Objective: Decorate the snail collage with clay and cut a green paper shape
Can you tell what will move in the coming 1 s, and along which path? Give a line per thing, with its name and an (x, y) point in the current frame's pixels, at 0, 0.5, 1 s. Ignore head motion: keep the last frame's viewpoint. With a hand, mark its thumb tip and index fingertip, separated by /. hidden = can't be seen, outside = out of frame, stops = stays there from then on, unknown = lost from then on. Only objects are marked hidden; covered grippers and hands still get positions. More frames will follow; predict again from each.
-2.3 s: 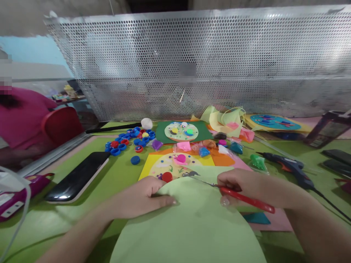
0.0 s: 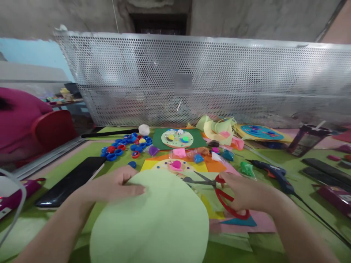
light green paper circle: (151, 219) (164, 194) (170, 174)
red-handled scissors: (218, 190) (249, 120) (235, 109)
light green paper offcut: (211, 196) (235, 139) (219, 130)
left hand: (145, 191)/(138, 192) (147, 168)/(146, 178) (145, 154)/(151, 159)
right hand: (238, 206)/(223, 189) (242, 127)/(245, 125) (228, 112)/(233, 108)

